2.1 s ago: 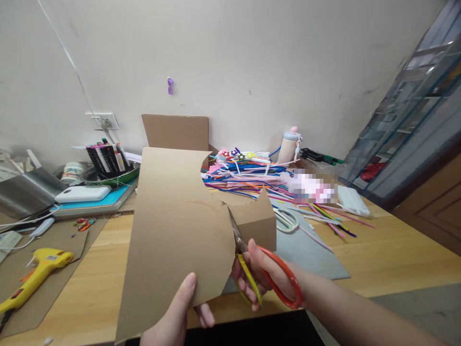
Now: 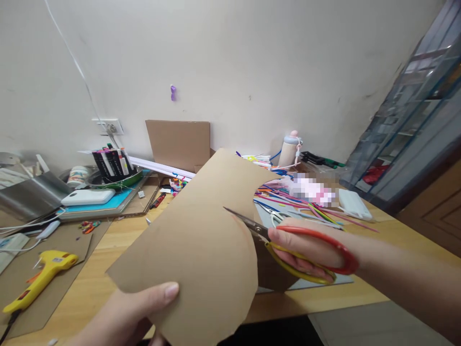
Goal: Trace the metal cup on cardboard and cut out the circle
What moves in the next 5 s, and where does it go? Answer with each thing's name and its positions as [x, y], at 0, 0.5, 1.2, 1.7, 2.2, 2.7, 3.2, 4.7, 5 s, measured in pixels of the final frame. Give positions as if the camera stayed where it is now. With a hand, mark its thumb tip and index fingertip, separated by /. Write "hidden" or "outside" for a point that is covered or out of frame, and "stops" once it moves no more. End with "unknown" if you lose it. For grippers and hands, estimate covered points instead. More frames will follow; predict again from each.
red and yellow scissors: [285, 244] [242, 258] [255, 262] [242, 261] [244, 262] [249, 260] [269, 272] [252, 247] [259, 237]
cardboard circle piece: [202, 252] [175, 217] [179, 228] [183, 235] [186, 238] [184, 237] [179, 238] [195, 239] [198, 241]
left hand: [179, 274]/[181, 307] [201, 235]/[209, 263] [200, 251]/[201, 298] [206, 254]/[211, 281] [212, 257]/[217, 297] [203, 254]/[211, 292] [195, 255]/[201, 296] [214, 254]/[220, 272] [213, 258]/[218, 279]
right hand: [263, 224]/[293, 265] [238, 234]/[231, 272] [254, 223]/[243, 290] [239, 252]/[229, 273] [243, 242]/[227, 277] [245, 235]/[242, 277] [258, 237]/[260, 295] [242, 224]/[245, 259] [251, 213]/[249, 253]

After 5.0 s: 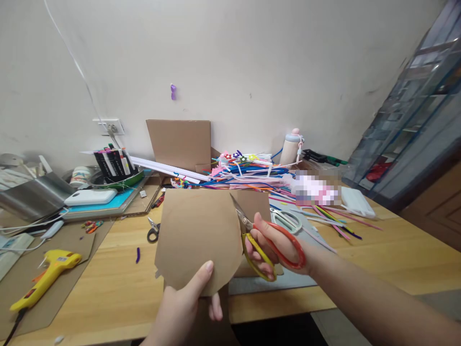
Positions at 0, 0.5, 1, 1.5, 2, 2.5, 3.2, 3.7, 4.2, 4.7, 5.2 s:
red and yellow scissors: [261, 236] [262, 232] [267, 225] [246, 260] [255, 263] [259, 257] [264, 246] [266, 241] [264, 241] [267, 241] [270, 236]
cardboard circle piece: [200, 240] [197, 235] [204, 217] [185, 225] [190, 233] [195, 239] [211, 235] [214, 238] [213, 238] [214, 238] [221, 243]
curved cardboard offcut: hidden hidden [237, 252] [224, 287] [226, 299] [234, 307] [242, 304] stops
left hand: [214, 258]/[220, 278] [208, 251]/[215, 273] [195, 227]/[208, 235] [214, 234]/[224, 248] [220, 245]/[225, 257] [227, 254]/[232, 276] [228, 257]/[233, 285] [225, 265]/[229, 295] [221, 264]/[222, 285] [222, 261]/[223, 285] [223, 269]/[226, 281]
right hand: [253, 212]/[250, 252] [250, 214]/[260, 246] [254, 208]/[266, 239] [239, 229]/[234, 270] [247, 235]/[243, 275] [250, 231]/[249, 270] [254, 224]/[253, 259] [258, 221]/[260, 255] [255, 222]/[262, 254] [257, 216]/[257, 253] [256, 217]/[266, 248]

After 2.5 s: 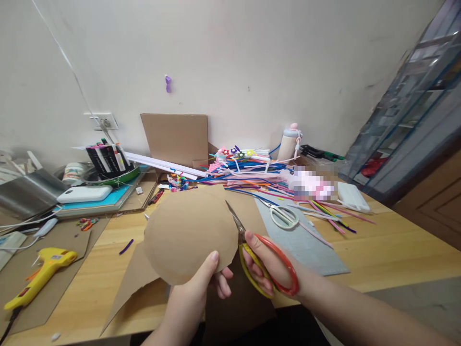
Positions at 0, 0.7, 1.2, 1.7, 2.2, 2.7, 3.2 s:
red and yellow scissors: [256, 253] [261, 241] [263, 237] [261, 236] [264, 237] [267, 231] [298, 229]
cardboard circle piece: [191, 235] [208, 232] [211, 235] [210, 235] [211, 234] [218, 239] [260, 225]
curved cardboard offcut: [230, 303] [239, 299] stops
left hand: [223, 250]/[229, 272] [225, 254]/[229, 280] [222, 261]/[226, 289] [218, 259]/[219, 281] [219, 257]/[220, 280] [220, 265]/[223, 276] [218, 259]/[217, 241]
right hand: [247, 228]/[246, 265] [251, 220]/[250, 254] [255, 217]/[257, 250] [253, 217]/[259, 249] [255, 212]/[254, 248] [253, 213]/[263, 244] [280, 227]/[281, 227]

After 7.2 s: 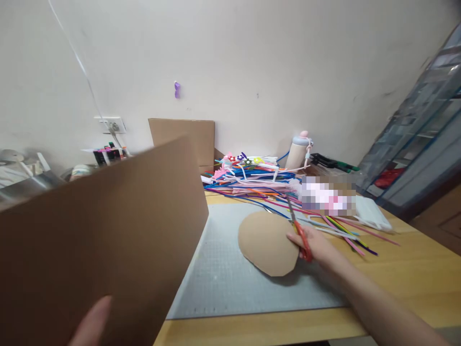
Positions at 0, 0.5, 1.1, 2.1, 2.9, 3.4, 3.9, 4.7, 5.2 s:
red and yellow scissors: [300, 235] [272, 204] [300, 206] [286, 211] [251, 255] [251, 254] [254, 248] stops
cardboard circle piece: [268, 243] [262, 235] stops
square cardboard sheet: [188, 221] [184, 204] [266, 156] [233, 186] [159, 175] [176, 181] [166, 178] [183, 186] [181, 186]
right hand: [284, 235]/[290, 238] [264, 203]/[267, 209] [292, 193]/[302, 200] [271, 205]/[284, 213] [249, 256]/[238, 259] [250, 253]/[237, 260] [257, 246]/[242, 252] [255, 244]/[239, 253] [255, 248]/[238, 258]

